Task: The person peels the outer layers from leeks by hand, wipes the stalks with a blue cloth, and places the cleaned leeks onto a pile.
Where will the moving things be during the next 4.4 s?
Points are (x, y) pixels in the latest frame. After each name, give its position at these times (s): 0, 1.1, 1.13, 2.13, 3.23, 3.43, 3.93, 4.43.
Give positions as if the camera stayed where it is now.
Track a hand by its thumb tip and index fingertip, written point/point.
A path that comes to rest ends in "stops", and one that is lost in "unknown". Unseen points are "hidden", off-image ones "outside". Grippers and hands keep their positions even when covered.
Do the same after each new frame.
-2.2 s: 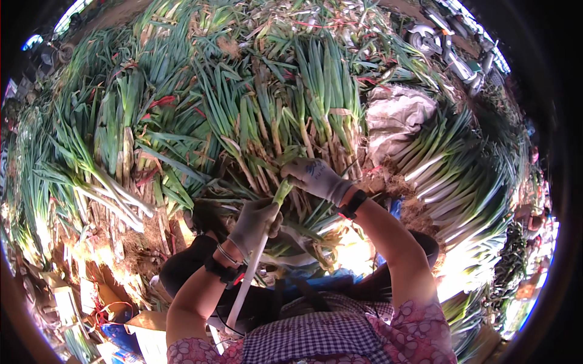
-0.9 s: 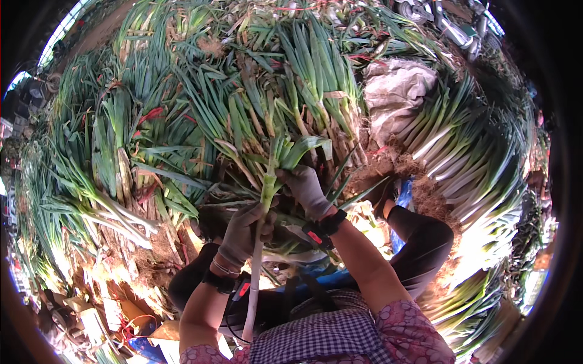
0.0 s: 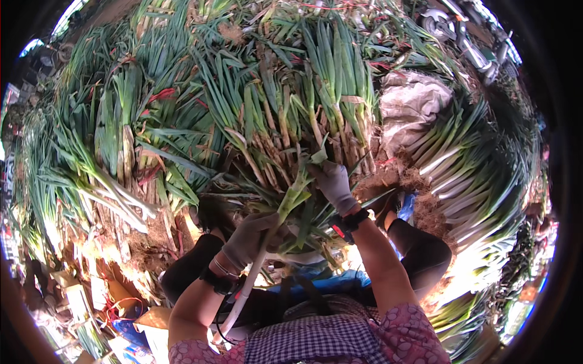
thick leek with short torn leaves: (271, 229) (174, 190) (176, 187) (195, 180) (238, 163) (218, 173) (183, 167) (216, 166)
leek with long green leaves: hidden hidden hidden (263, 145) (267, 181) (250, 187) (220, 169) (238, 162)
left hand: (273, 215)/(284, 221) (181, 182)/(188, 173) (182, 181)/(190, 172) (207, 179)/(212, 170) (255, 158)/(259, 153) (240, 160)/(246, 153) (203, 156)/(207, 157) (237, 161)/(240, 159)
right hand: (310, 165)/(314, 172) (277, 163)/(277, 150) (280, 166)/(279, 154) (266, 171)/(274, 166) (293, 211)/(297, 188) (258, 199)/(256, 177) (299, 235)/(299, 227) (258, 178)/(263, 159)

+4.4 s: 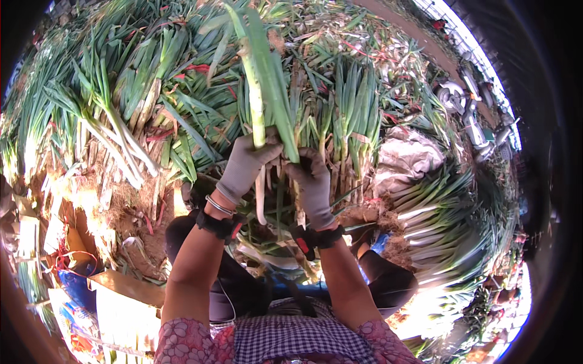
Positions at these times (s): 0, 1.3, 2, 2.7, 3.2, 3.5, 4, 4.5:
thick leek with short torn leaves: (259, 141) (231, 131) (248, 134) (226, 127) (214, 129) (219, 126) (203, 126) (210, 129)
leek with long green leaves: (276, 146) (258, 144) (267, 151) (255, 144) (242, 144) (247, 141) (231, 140) (230, 137)
left hand: (282, 143)/(281, 143) (254, 125)/(250, 129) (272, 140)/(274, 131) (244, 119)/(253, 115) (231, 114)/(237, 121) (243, 113)/(238, 121) (222, 109)/(220, 117) (226, 116)/(226, 127)
right hand: (286, 166)/(294, 152) (329, 219)/(333, 213) (291, 185)/(287, 190) (278, 180)/(286, 167) (305, 205)/(312, 194) (275, 187)/(278, 177) (297, 231)/(298, 209) (326, 265)/(326, 257)

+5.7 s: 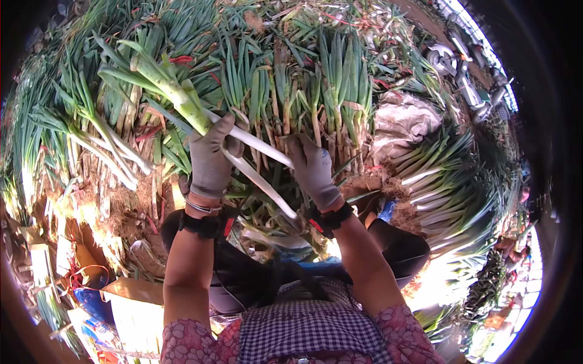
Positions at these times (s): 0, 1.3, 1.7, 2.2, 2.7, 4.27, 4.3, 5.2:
thick leek with short torn leaves: (208, 132) (200, 126) (195, 128) (218, 126) (218, 137) (94, 150) stops
leek with long green leaves: (223, 125) (215, 118) (212, 126) (235, 129) (231, 137) (103, 139) stops
leek with curved stalk and fanned leaves: hidden hidden hidden hidden hidden (255, 133) (257, 133) (273, 129)
left hand: (229, 117)/(231, 121) (216, 104)/(221, 106) (208, 104)/(212, 108) (223, 103)/(230, 108) (222, 111)/(225, 116) (98, 160)/(95, 161) (98, 158)/(94, 159) (265, 130)/(269, 129)
right hand: (291, 142)/(292, 141) (297, 179)/(296, 174) (337, 187)/(328, 192) (303, 202)/(302, 176) (315, 214)/(319, 193) (258, 180)/(259, 177) (258, 180)/(259, 177) (307, 202)/(295, 196)

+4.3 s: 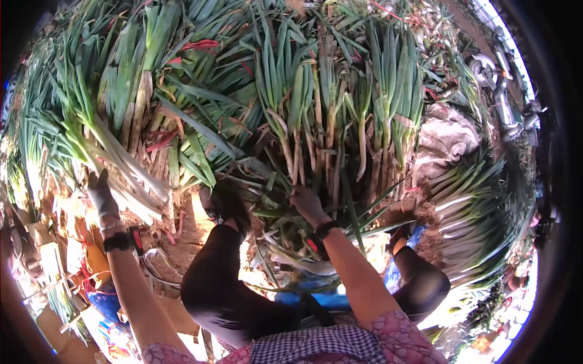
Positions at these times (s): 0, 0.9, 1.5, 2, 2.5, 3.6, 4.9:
leek with curved stalk and fanned leaves: (297, 141) (331, 167) (313, 204) (314, 190) (314, 190) (330, 227) (342, 232)
left hand: (106, 169)/(102, 167) (326, 177)/(328, 168) (326, 208)/(317, 206) (324, 190)/(328, 197) (319, 188)/(328, 193) (332, 227)/(343, 230) (352, 275)/(340, 267)
right hand: (294, 197)/(295, 192) (357, 258)/(343, 246) (365, 226)/(367, 218) (349, 232)/(348, 225) (338, 217)/(331, 224) (361, 219)/(356, 231) (340, 230)/(331, 223)

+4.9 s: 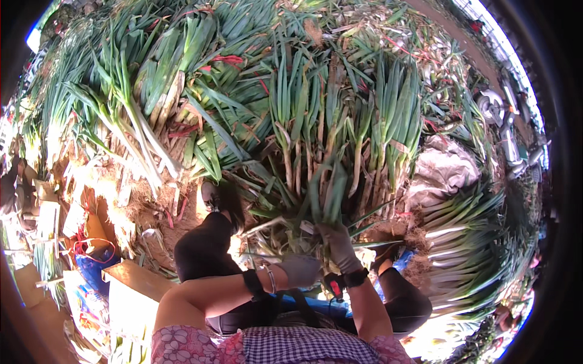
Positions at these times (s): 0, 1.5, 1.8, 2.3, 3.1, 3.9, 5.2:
leek with curved stalk and fanned leaves: (322, 232) (312, 186) (303, 187) (274, 173) (294, 193) (295, 185) (298, 187)
left hand: (327, 273)/(317, 265) (307, 161)/(315, 161) (304, 165)/(315, 158) (269, 148)/(276, 148) (287, 148)/(309, 145) (291, 157)/(303, 152) (301, 171)/(307, 154)
right hand: (321, 230)/(314, 225) (331, 265)/(332, 251) (306, 188)/(314, 174) (303, 240)/(311, 230) (297, 207)/(303, 200) (297, 196)/(305, 180) (310, 196)/(310, 186)

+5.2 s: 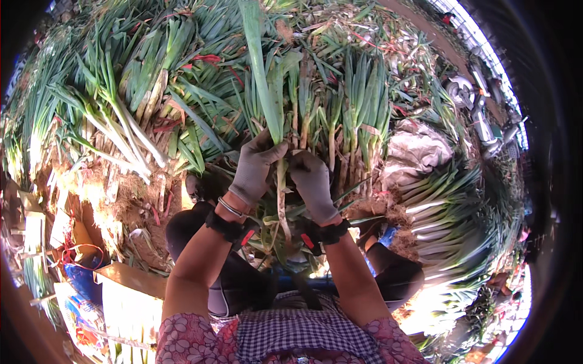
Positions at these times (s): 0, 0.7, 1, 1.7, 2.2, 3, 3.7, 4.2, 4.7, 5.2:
leek with curved stalk and fanned leaves: (281, 159) (263, 148) (254, 138) (289, 167) (264, 149) (217, 130) (226, 134) (258, 144) (267, 137) (277, 135)
left hand: (283, 142)/(286, 128) (250, 116)/(260, 109) (236, 103)/(244, 99) (297, 140)/(298, 138) (257, 105)/(257, 108) (181, 83)/(191, 86) (187, 89)/(195, 92) (232, 107)/(236, 107) (240, 110)/(243, 111) (244, 116)/(249, 117)
right hand: (292, 169)/(290, 160) (310, 195)/(313, 175) (296, 208)/(299, 203) (295, 181)/(307, 173) (357, 246)/(355, 242) (321, 244)/(314, 239) (337, 249)/(330, 242) (328, 244)/(313, 230) (397, 271)/(381, 256) (374, 204)/(362, 207)

